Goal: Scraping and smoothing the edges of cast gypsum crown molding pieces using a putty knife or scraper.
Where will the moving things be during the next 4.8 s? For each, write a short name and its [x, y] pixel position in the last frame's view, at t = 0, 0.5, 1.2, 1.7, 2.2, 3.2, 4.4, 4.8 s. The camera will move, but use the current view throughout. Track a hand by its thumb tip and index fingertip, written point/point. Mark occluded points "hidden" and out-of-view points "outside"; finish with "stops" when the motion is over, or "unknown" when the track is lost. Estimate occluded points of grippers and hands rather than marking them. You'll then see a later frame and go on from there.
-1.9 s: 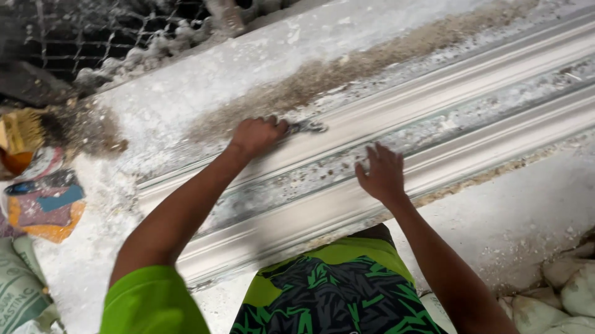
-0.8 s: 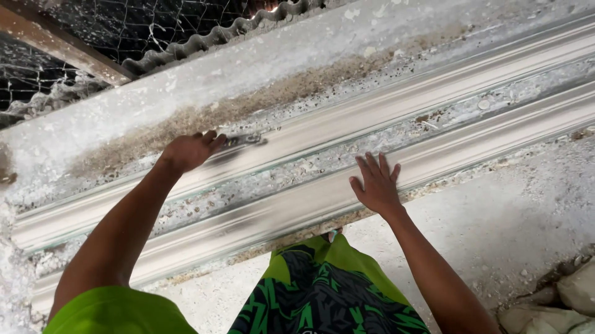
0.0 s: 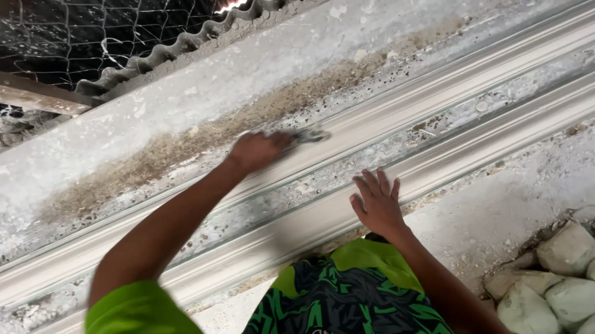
putty knife with purple handle: [299, 137] [422, 91] [481, 58] outside outside outside [583, 165] [492, 296]
left hand: [280, 150]/[289, 135] [401, 100]/[410, 88] [461, 64]/[463, 61] [578, 25]/[589, 11] [592, 25]/outside outside outside/[571, 164] [512, 301]/[489, 299]
right hand: [353, 199]/[356, 179] [495, 139]/[498, 119] [588, 105]/[589, 89] outside outside outside outside [501, 213]/[489, 212]

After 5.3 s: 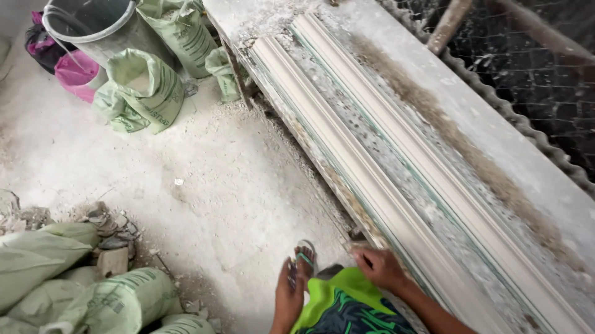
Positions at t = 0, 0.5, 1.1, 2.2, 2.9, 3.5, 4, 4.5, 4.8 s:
putty knife with purple handle: [292, 271] [273, 60] [294, 13] [292, 11] outside [292, 6] [301, 22] [318, 38] [332, 55]
left hand: [300, 276]/[289, 260] [283, 74]/[270, 59] [306, 19]/[293, 19] [302, 20]/[292, 15] [272, 4]/outside [275, 2]/[284, 6] [285, 19]/[294, 23] [302, 34]/[309, 38] [317, 52]/[324, 56]
right hand: [357, 257]/[354, 251] [332, 82]/[336, 72] [335, 76]/[349, 66] [337, 74]/[352, 64] [337, 73]/[352, 63] [334, 126]/[353, 134] [336, 127]/[355, 134] [341, 129]/[359, 137] [342, 127]/[360, 135]

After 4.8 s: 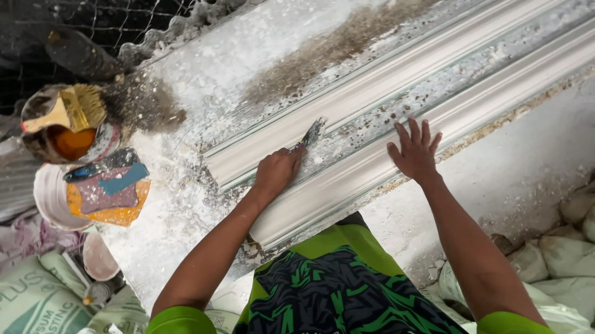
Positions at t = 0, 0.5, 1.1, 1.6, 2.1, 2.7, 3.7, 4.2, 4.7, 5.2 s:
putty knife with purple handle: [306, 141] [347, 121] [442, 87] [567, 56] outside outside outside outside outside outside
left hand: [299, 160]/[303, 151] [339, 139]/[344, 132] [435, 103]/[437, 98] [562, 70]/[557, 68] outside outside outside outside outside outside
right hand: [389, 145]/[397, 123] [387, 146]/[396, 124] [405, 160]/[415, 139] [562, 156]/[566, 136] outside outside outside outside outside outside

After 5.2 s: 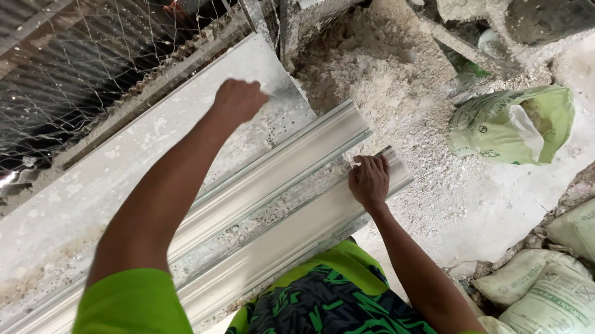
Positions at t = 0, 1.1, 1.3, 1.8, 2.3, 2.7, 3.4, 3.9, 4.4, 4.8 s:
putty knife with purple handle: [270, 96] [276, 52] [293, 87] [291, 205] [326, 176] [245, 285] outside outside outside outside
left hand: [255, 97]/[257, 100] [276, 80]/[278, 85] [283, 97]/[284, 97] [271, 228]/[288, 209] [322, 192]/[323, 178] [243, 299]/[242, 284] outside outside outside outside
right hand: [357, 166]/[357, 158] [357, 167]/[356, 160] [357, 167]/[355, 158] [358, 172]/[356, 157] [366, 172]/[362, 159] [313, 226]/[306, 221] outside outside outside outside

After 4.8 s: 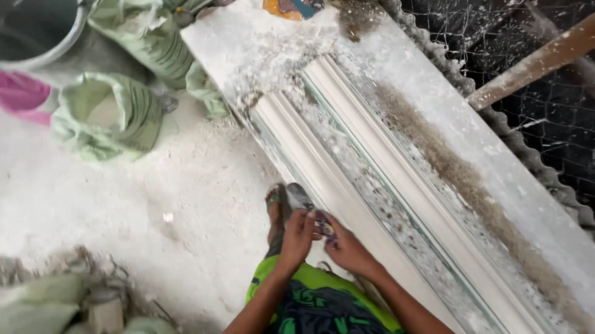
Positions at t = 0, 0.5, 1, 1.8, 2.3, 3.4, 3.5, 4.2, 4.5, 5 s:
putty knife with purple handle: [311, 212] [326, 136] [342, 149] [316, 114] [314, 90] [241, 41] [256, 45] [262, 39] [189, 19] [229, 1]
left hand: [313, 220]/[314, 221] [309, 125]/[310, 108] [322, 149]/[330, 139] [296, 117]/[306, 108] [306, 100]/[307, 100] [243, 58]/[236, 42] [248, 53]/[246, 48] [253, 38]/[260, 40] [183, 23]/[181, 21] [227, 7]/[222, 3]
right hand: [324, 247]/[322, 213] [330, 153]/[334, 136] [346, 157]/[347, 148] [318, 117]/[320, 108] [311, 106]/[323, 98] [293, 109]/[299, 103] [294, 111]/[300, 105] [294, 116]/[299, 113] [299, 118]/[303, 116] [296, 108]/[300, 107]

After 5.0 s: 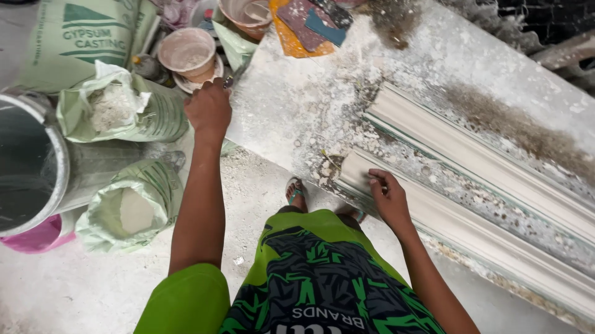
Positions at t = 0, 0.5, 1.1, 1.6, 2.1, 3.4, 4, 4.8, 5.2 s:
putty knife with purple handle: [227, 83] [327, 191] [328, 191] [330, 190] [338, 179] [345, 166] [336, 166] [323, 166] [302, 192]
left hand: [229, 93]/[220, 88] [314, 213]/[312, 196] [322, 210]/[319, 199] [322, 210]/[319, 198] [337, 192]/[329, 194] [353, 158]/[349, 161] [357, 168]/[354, 167] [316, 178]/[319, 162] [287, 210]/[301, 196]
right hand: [372, 182]/[370, 173] [363, 175]/[349, 160] [361, 174]/[341, 172] [353, 173]/[361, 175] [364, 172]/[367, 164] [372, 171]/[375, 170] [373, 174]/[373, 165] [372, 172]/[375, 172] [371, 174]/[374, 171]

